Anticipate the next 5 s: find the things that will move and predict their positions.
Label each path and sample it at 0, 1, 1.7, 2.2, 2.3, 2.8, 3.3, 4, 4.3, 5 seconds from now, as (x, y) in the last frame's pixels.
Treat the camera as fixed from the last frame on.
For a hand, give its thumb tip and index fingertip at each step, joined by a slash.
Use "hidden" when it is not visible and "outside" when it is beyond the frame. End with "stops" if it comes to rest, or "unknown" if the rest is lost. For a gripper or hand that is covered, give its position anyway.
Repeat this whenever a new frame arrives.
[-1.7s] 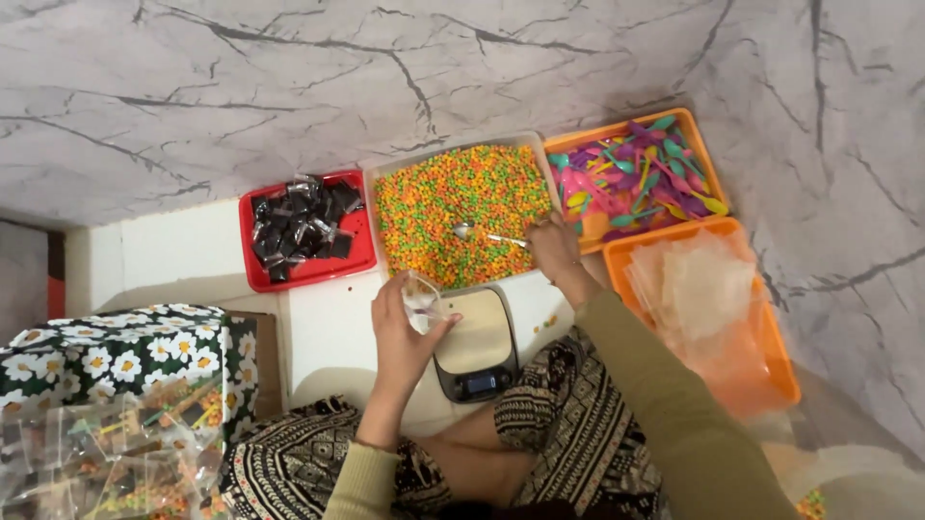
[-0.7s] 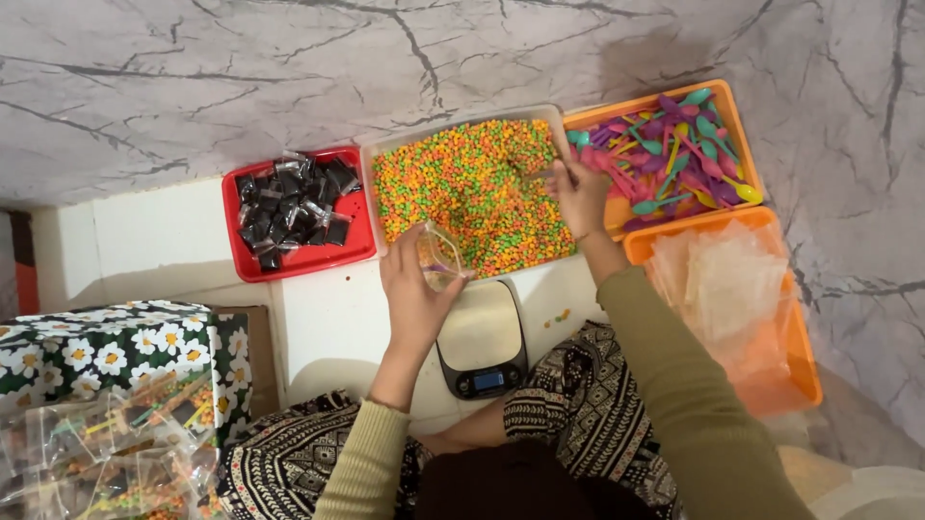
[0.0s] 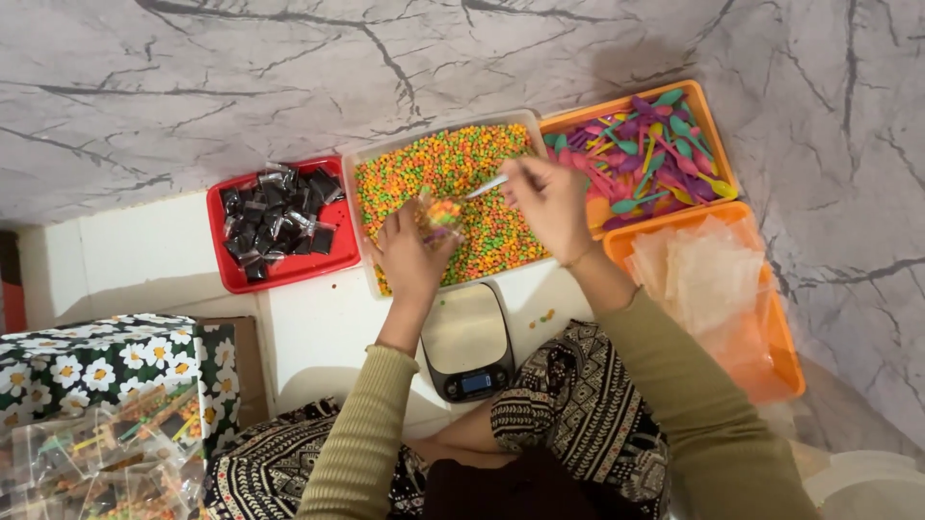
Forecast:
metal spoon: (477, 192) (486, 195) (517, 209) (501, 201) (498, 190) (489, 185) (500, 226) (464, 206) (514, 210) (476, 198)
clear plastic bag with candy and purple spoon: (438, 224) (418, 222) (415, 213) (424, 218) (424, 219) (424, 215) (420, 219) (434, 217) (421, 223) (434, 222)
left hand: (457, 239)/(418, 202) (433, 246)/(400, 208) (434, 220)/(410, 206) (442, 237)/(406, 198) (442, 237)/(406, 195) (438, 217)/(419, 209) (443, 240)/(406, 198) (460, 233)/(425, 199) (436, 230)/(420, 217) (455, 237)/(418, 206)
right hand: (510, 168)/(501, 173) (539, 174)/(532, 176) (530, 196)/(529, 201) (552, 184)/(544, 187) (550, 167)/(539, 174) (527, 190)/(517, 184) (536, 214)/(529, 213) (482, 209)/(471, 203) (535, 202)/(529, 207) (516, 186)/(502, 188)

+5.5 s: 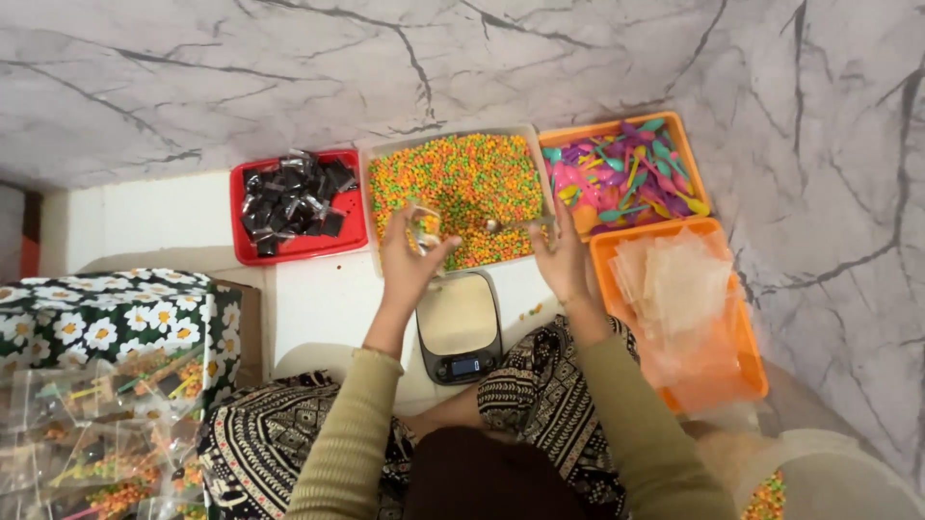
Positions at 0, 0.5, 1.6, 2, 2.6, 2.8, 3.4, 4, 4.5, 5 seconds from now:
clear plastic bag with candy and purple spoon: (425, 230) (401, 473) outside outside (443, 331) (442, 321) (438, 317) (438, 317) (449, 307) (429, 344)
left hand: (464, 241)/(423, 208) (493, 391)/(432, 337) (381, 459)/(403, 423) (396, 427)/(408, 384) (371, 396)/(374, 374) (371, 391)/(376, 371) (373, 390)/(378, 373) (377, 392)/(380, 374) (383, 391)/(384, 373) (474, 351)/(435, 280)
right hand: (527, 227)/(555, 199) (460, 357)/(445, 344) (466, 514)/(429, 448) (445, 483)/(429, 437) (490, 286)/(498, 280) (491, 291)/(503, 278) (521, 280)/(520, 271) (523, 278)/(520, 271) (489, 287)/(504, 284) (456, 312)/(461, 302)

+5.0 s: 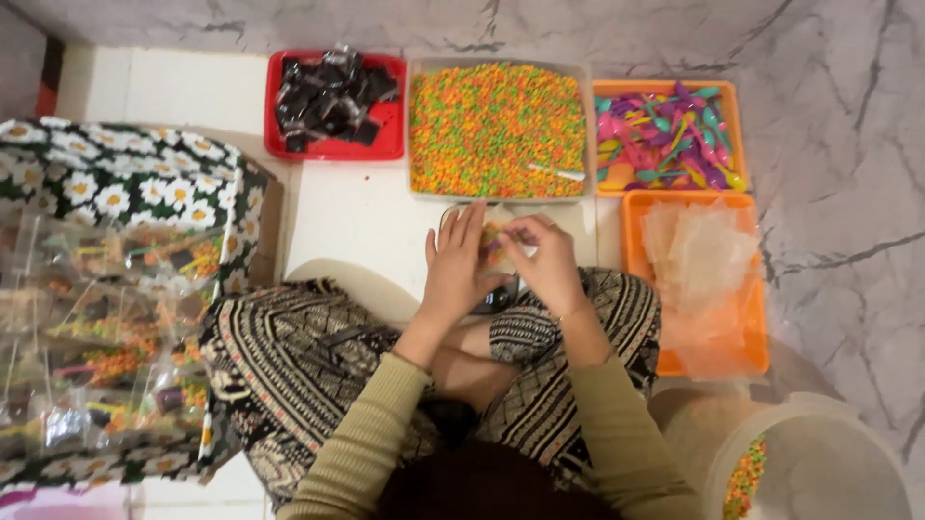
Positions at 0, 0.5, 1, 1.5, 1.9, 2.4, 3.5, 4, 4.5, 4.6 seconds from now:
metal spoon: (555, 170) (550, 176) (570, 142) (540, 134) (546, 139) (569, 138) (544, 170) stops
clear plastic bag with candy and purple spoon: (493, 243) (504, 170) (493, 151) (503, 154) (503, 148) (460, 160) (478, 247) (477, 240) stops
left hand: (506, 283)/(482, 203) (501, 194)/(494, 143) (485, 179)/(481, 130) (499, 181)/(490, 136) (504, 166)/(490, 122) (483, 173)/(452, 133) (455, 270)/(408, 214) (358, 252)/(342, 238) stops
right hand: (499, 238)/(505, 229) (570, 182)/(571, 179) (595, 118)/(591, 122) (567, 121)/(564, 118) (598, 120)/(586, 132) (632, 134)/(624, 141) (508, 244)/(510, 242) (517, 246)/(533, 226) (550, 243)/(564, 221) (550, 241)/(563, 219)

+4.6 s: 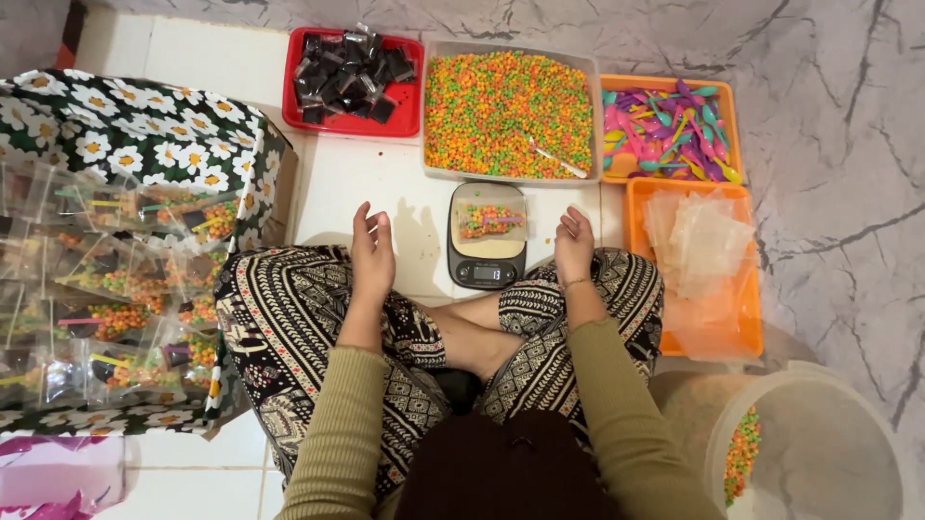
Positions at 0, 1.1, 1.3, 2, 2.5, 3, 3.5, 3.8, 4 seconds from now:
clear plastic bag with candy and purple spoon: (491, 221) (491, 221) (483, 221) (365, 160) (356, 162) (363, 169) (367, 188) (457, 257) (502, 273)
small dark chocolate sachet: hidden hidden hidden hidden hidden (392, 85) (424, 199) (470, 265) (502, 272)
left hand: (383, 215)/(368, 204) (391, 216)/(378, 203) (404, 221)/(386, 205) (402, 180)/(363, 134) (394, 200)/(366, 150) (401, 205)/(373, 158) (425, 216)/(397, 151) (482, 269)/(474, 196) (505, 294)/(512, 224)
right hand: (559, 226)/(572, 207) (527, 225)/(537, 217) (520, 225)/(524, 224) (423, 102)/(418, 101) (394, 96)/(396, 100) (389, 103)/(390, 103) (458, 197)/(460, 187) (507, 264)/(507, 239) (526, 323)/(524, 286)

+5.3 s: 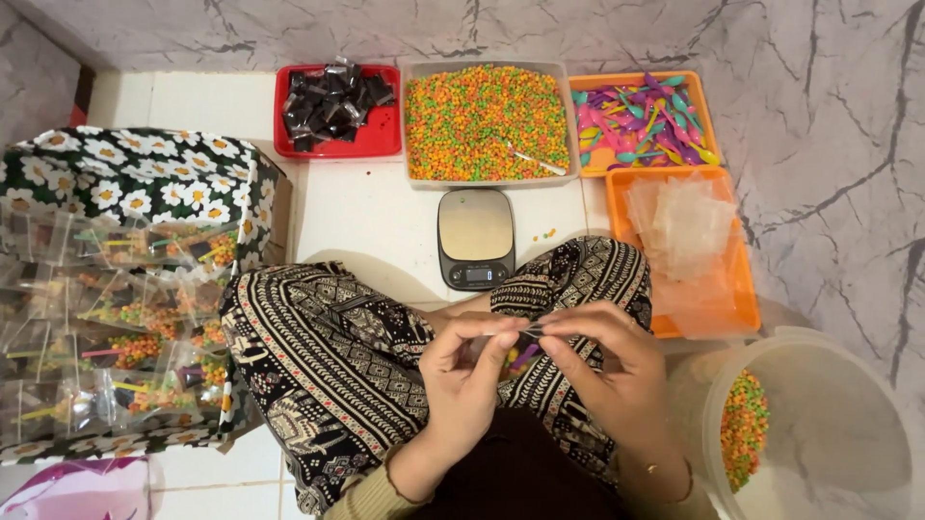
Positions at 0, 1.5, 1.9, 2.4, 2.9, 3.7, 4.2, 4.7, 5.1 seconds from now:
clear plastic bag with candy and purple spoon: (517, 348) (510, 353) (501, 357) (501, 367) (477, 366) (286, 299) (174, 268) (218, 242) (268, 212)
left hand: (514, 339)/(509, 325) (509, 347)/(519, 333) (511, 353)/(511, 346) (514, 352)/(511, 349) (479, 340)/(481, 325) (284, 274)/(285, 263) (156, 267)/(152, 266) (163, 238)/(146, 226) (461, 249)/(460, 230)
right hand: (545, 350)/(550, 330) (544, 361)/(547, 347) (530, 362)/(528, 345) (521, 357)/(517, 343) (512, 351)/(510, 333) (480, 305)/(471, 257) (474, 304)/(469, 274) (515, 281)/(510, 264) (671, 260)/(688, 255)

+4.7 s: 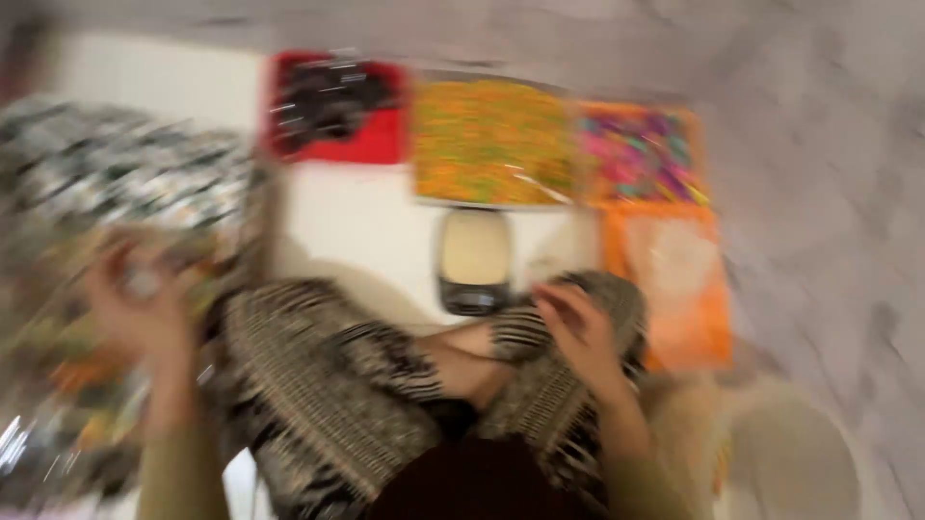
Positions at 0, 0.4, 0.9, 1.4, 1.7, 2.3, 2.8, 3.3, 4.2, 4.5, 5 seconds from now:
clear plastic bag with candy and purple spoon: (217, 264) (286, 243) (286, 243) (286, 243) (286, 243) (286, 243) (286, 243) (286, 243) hidden hidden hidden
clear plastic bag: hidden hidden (656, 270) (636, 251) (644, 294) (613, 264) (610, 275) (610, 284) (608, 222) (566, 212) (556, 220)
left hand: (148, 257)/(127, 243) (492, 280)/(491, 260) (495, 308)/(492, 296) (605, 282)/(586, 233) (591, 288)/(594, 281) (617, 324)/(624, 317) (606, 309)/(612, 304) (604, 297)/(599, 300) (618, 244)/(621, 196) (579, 234)/(570, 186) (570, 244)/(556, 187)
right hand: (542, 311)/(537, 292) (674, 275)/(691, 271) (660, 283)/(660, 280) (674, 284)/(676, 273) (675, 294)/(677, 269) (638, 318)/(647, 293) (616, 313)/(621, 294) (616, 292)/(620, 282) (631, 189)/(629, 189) (622, 183)/(627, 180) (612, 217)/(605, 213)

